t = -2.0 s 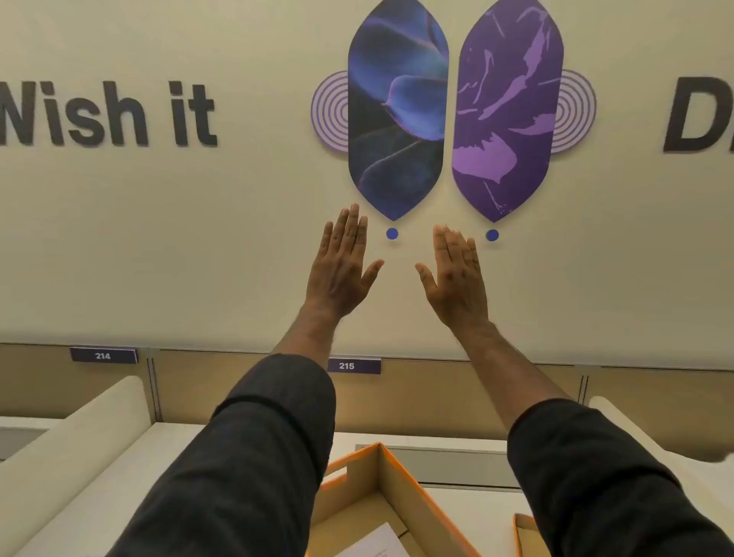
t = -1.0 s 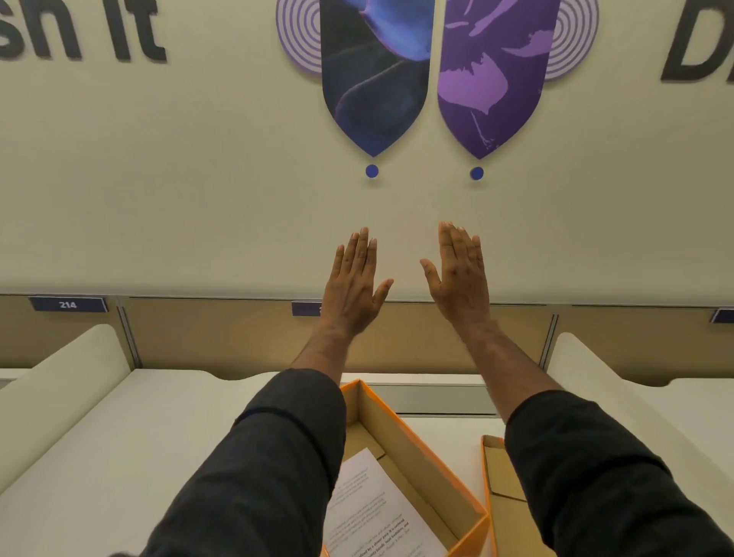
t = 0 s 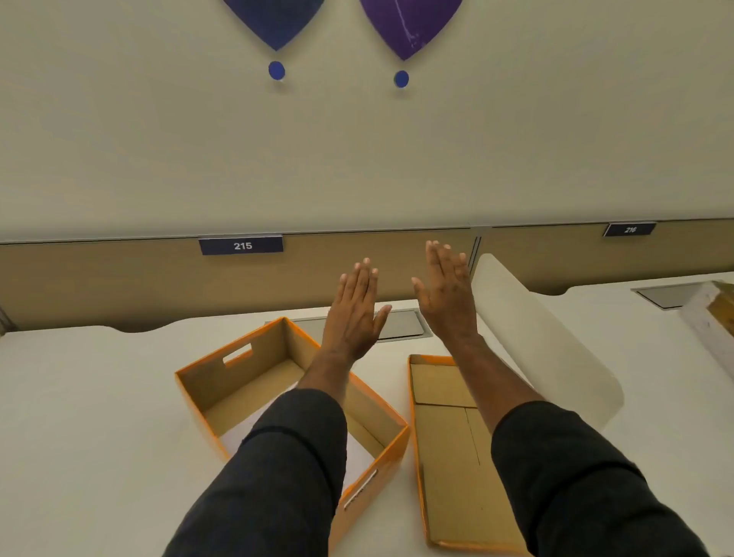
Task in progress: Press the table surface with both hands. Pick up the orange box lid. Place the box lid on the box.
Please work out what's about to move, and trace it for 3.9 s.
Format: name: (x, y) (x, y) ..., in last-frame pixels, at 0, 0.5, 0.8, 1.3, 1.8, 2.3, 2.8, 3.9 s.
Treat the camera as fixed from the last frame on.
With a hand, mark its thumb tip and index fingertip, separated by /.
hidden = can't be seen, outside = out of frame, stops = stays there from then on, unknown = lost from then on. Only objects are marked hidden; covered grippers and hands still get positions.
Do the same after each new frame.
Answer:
orange box lid: (464, 454) (464, 454) (464, 454) (464, 454) (470, 444) (492, 396) (427, 356) (284, 395)
left hand: (388, 303)/(370, 269) (465, 369)/(449, 334) (496, 408)/(479, 369) (497, 474)/(477, 434) (487, 476)/(472, 437) (498, 424)/(480, 398) (432, 377)/(431, 372) (236, 447)/(195, 429)
right hand: (416, 279)/(434, 246) (465, 344)/(482, 316) (493, 391)/(507, 360) (520, 442)/(534, 417) (546, 455)/(539, 444) (531, 373)/(531, 359) (434, 376)/(424, 362) (345, 375)/(357, 362)

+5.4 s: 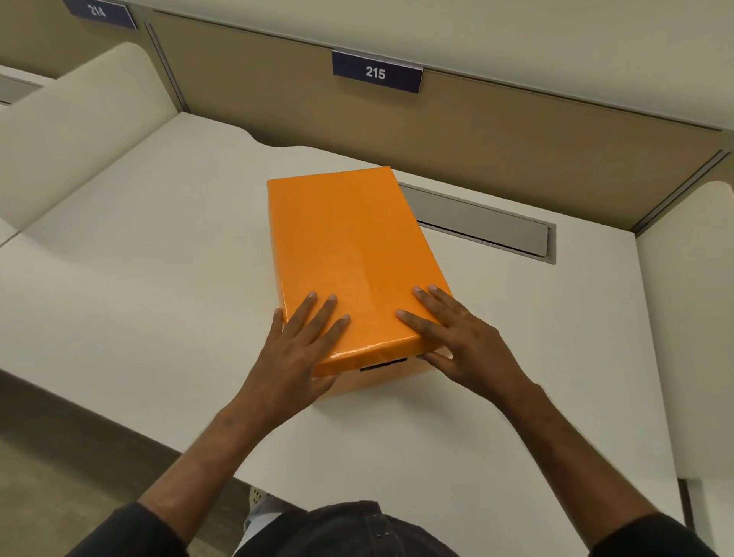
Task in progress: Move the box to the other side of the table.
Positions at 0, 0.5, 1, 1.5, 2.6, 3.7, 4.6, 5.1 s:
orange box lid: (353, 262) (355, 268) (355, 266) (357, 269) (314, 216) (149, 109) (154, 129) (142, 119)
orange cardboard box: (367, 370) (367, 370) (367, 370) (372, 380) (339, 334) (194, 223) (193, 232) (188, 221)
left hand: (339, 380)/(343, 314) (352, 379)/(344, 320) (341, 346)/(329, 292) (299, 268)/(271, 257) (243, 210)/(228, 201) (83, 94)/(92, 93) (110, 120)/(93, 105) (143, 121)/(129, 113)
right hand: (416, 354)/(405, 303) (415, 360)/(406, 312) (427, 330)/(418, 290) (404, 249)/(417, 222) (364, 201)/(385, 170) (176, 98)/(214, 84) (177, 121)/(197, 99) (140, 130)/(150, 115)

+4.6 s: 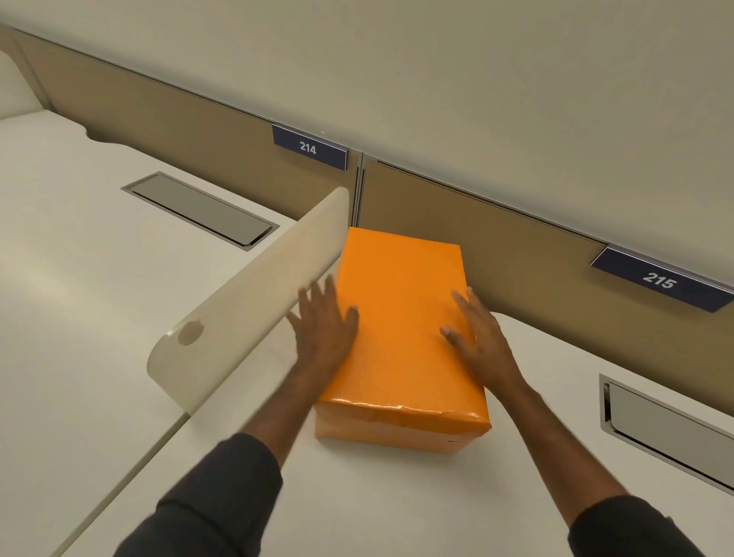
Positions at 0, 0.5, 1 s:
orange box lid: (404, 324) (385, 305) (358, 279)
orange cardboard box: (392, 434) (377, 407) (333, 370)
left hand: (351, 305)/(326, 278) (386, 308)/(358, 286) (353, 278)/(335, 253)
right hand: (444, 326)/(458, 291) (395, 330)/(395, 300) (354, 298)/(363, 275)

